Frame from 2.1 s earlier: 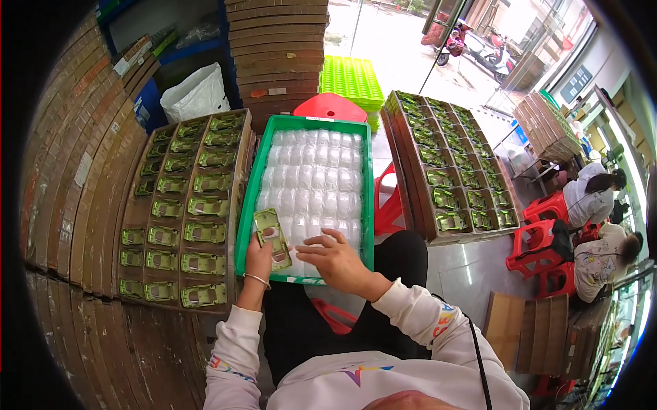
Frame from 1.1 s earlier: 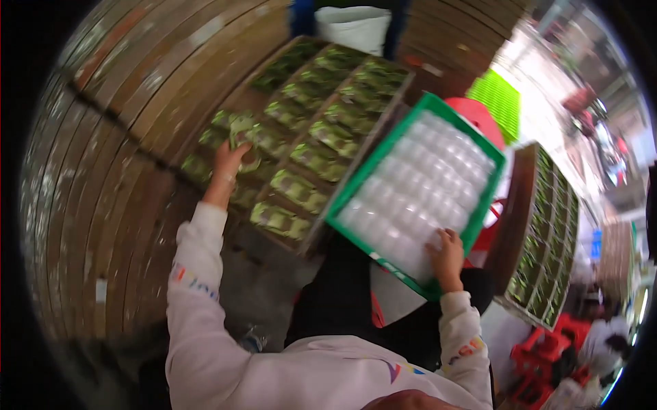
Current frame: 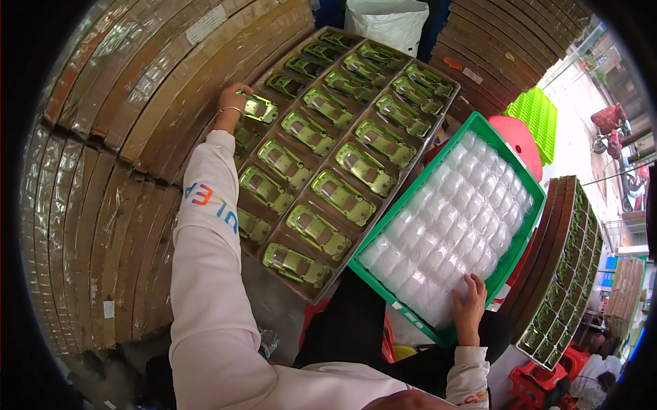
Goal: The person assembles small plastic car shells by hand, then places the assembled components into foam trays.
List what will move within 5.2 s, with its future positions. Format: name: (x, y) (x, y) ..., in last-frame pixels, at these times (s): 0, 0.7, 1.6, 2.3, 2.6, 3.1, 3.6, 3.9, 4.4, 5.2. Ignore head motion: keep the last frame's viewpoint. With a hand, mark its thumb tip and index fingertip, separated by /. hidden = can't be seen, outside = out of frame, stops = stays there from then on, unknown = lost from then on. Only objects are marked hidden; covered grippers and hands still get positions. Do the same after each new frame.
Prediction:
green toy car shell: (257, 108) hidden (270, 115) stops
green toy car shell: (284, 85) (293, 84) (400, 238) (448, 328) (444, 328) (441, 317) (447, 319) (455, 331) (453, 332) (468, 338)
clear plastic window insert: hidden hidden (458, 280) (466, 299) (464, 302) (452, 327) (438, 313) (439, 314) (437, 311) (445, 306)
left hand: (240, 97)/(247, 91) (272, 95)/(276, 88) (359, 199)/(375, 185) (436, 278)/(452, 296) (438, 279)/(446, 296) (423, 262)/(441, 280) (429, 266)/(448, 283) (428, 269)/(447, 284) (434, 278)/(448, 288) (447, 279)/(461, 289)
right hand: (457, 294)/(469, 277) (455, 296)/(471, 278) (449, 295)/(467, 277) (467, 308)/(471, 299) (465, 314)/(471, 299) (452, 340)/(458, 337) (431, 336)/(435, 329) (434, 335)/(438, 326) (429, 337)/(428, 330) (435, 341)/(439, 327)

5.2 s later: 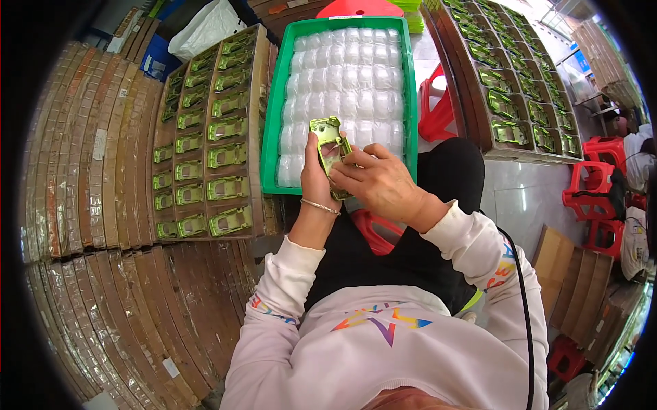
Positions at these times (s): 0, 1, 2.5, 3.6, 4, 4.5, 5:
green toy car shell: (333, 155) (323, 141) (315, 131) (320, 123) (326, 123) (333, 128) (336, 131)
clear plastic window insert: (333, 157) (324, 145) (317, 134) (322, 127) (327, 128) (334, 131) (337, 135)
left hand: (310, 136)/(341, 134) (300, 125)/(328, 119) (315, 139)/(318, 129) (320, 130)/(323, 128) (322, 126)/(323, 122) (332, 131)/(333, 124) (335, 143)/(336, 128)
right hand: (353, 191)/(337, 175) (344, 179)/(330, 162) (341, 165)/(334, 152) (348, 155)/(349, 156) (341, 139)/(343, 124) (343, 142)/(342, 135) (345, 146)/(342, 138)

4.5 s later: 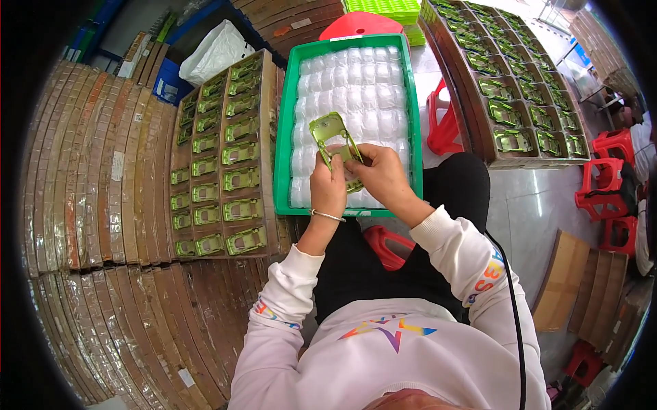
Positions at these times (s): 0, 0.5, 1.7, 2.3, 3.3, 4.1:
green toy car shell: (338, 152) (341, 154) (345, 150) (346, 155) (230, 160) (180, 163)
clear plastic window insert: (339, 155) (342, 158) (347, 152) (349, 159) (235, 159) (181, 164)
left hand: (337, 155)/(338, 148) (340, 166)/(341, 152) (345, 154)/(345, 156) (348, 174)/(346, 159) (228, 172)/(228, 166) (172, 173)/(165, 172)
right hand: (348, 164)/(347, 158) (350, 168)/(347, 161) (353, 154)/(359, 157) (353, 166)/(350, 162) (385, 182)/(382, 174) (382, 184)/(376, 180)

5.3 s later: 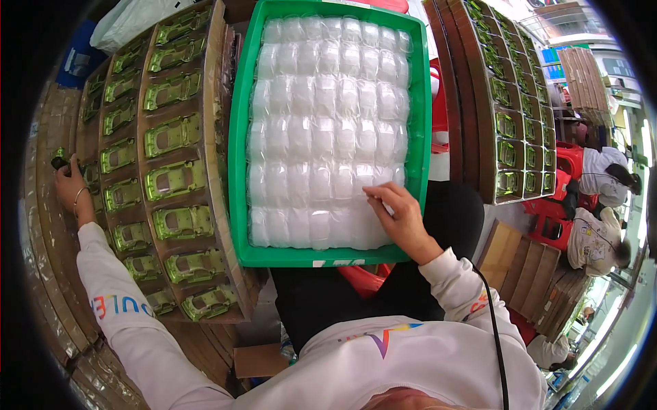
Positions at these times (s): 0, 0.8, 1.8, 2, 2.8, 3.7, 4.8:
green toy car shell: (62, 160) (294, 251) (342, 254) (337, 249) (340, 224) (339, 237) (345, 231)
clear plastic window insert: hidden hidden (367, 235) (378, 229) (351, 243) (337, 232) (336, 215)
left hand: (74, 157)/(69, 168) (260, 235)/(266, 216) (295, 227)/(335, 212) (295, 224)/(330, 204) (310, 198)/(332, 190) (300, 196)/(332, 187) (301, 202)/(334, 185)
right hand: (373, 202)/(369, 191) (355, 193)/(370, 161) (372, 240)/(365, 229) (393, 239)/(386, 229) (367, 263)/(362, 255) (359, 255)/(350, 250) (356, 248)/(345, 237)

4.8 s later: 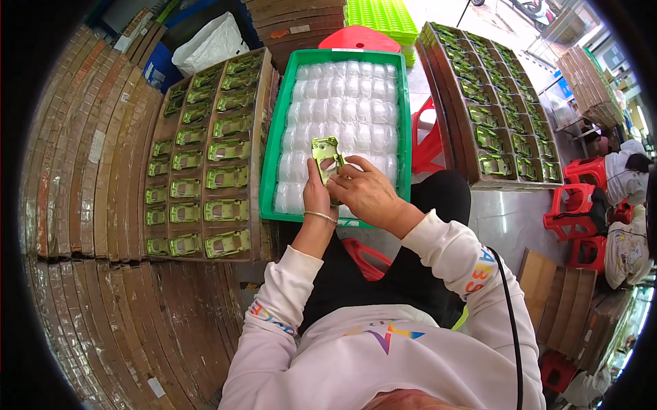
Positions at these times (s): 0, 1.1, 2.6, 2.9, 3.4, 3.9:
green toy car shell: (330, 168) (322, 161) (325, 159) (333, 164) (347, 165) (337, 162)
clear plastic window insert: (331, 170) (323, 164) (325, 161) (334, 167) (346, 167) (337, 166)
left hand: (307, 159)/(333, 157) (323, 162)/(327, 159) (327, 160)/(329, 156) (330, 167)/(332, 156) (340, 169)/(338, 158) (328, 167)/(333, 153)
right hand: (343, 195)/(335, 185) (339, 192)/(340, 189) (341, 181)/(344, 184) (352, 167)/(355, 156) (349, 170)/(347, 166) (349, 177)/(357, 153)

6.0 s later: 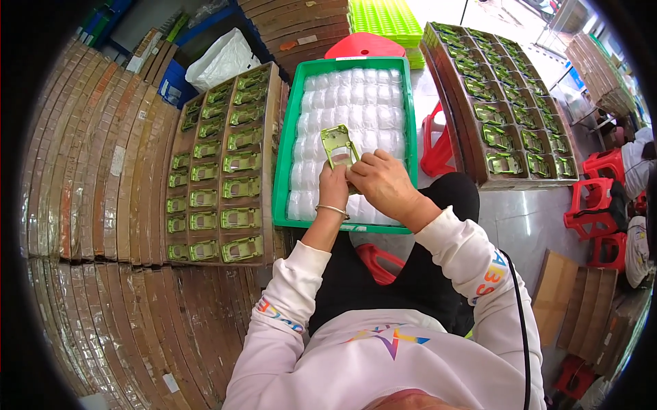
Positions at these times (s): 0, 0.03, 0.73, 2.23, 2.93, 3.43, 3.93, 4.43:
green toy car shell: (341, 155) (340, 155) (332, 152) (335, 153) (334, 153) (329, 150) (330, 151) (327, 158)
clear plastic window insert: (342, 159) (341, 159) (333, 156) (337, 161) (335, 159) (330, 157) (332, 157) (328, 164)
left hand: (341, 163)/(347, 158) (340, 164)/(346, 158) (331, 163)/(335, 155) (318, 152)/(341, 158) (332, 166)/(337, 162) (328, 161)/(334, 157) stops
right hand: (358, 184)/(355, 179) (357, 184)/(355, 179) (351, 187)/(349, 183) (351, 187)/(350, 183) (349, 189)/(350, 189) (348, 186)/(343, 177) (347, 185)/(342, 179) (345, 187)/(345, 190)

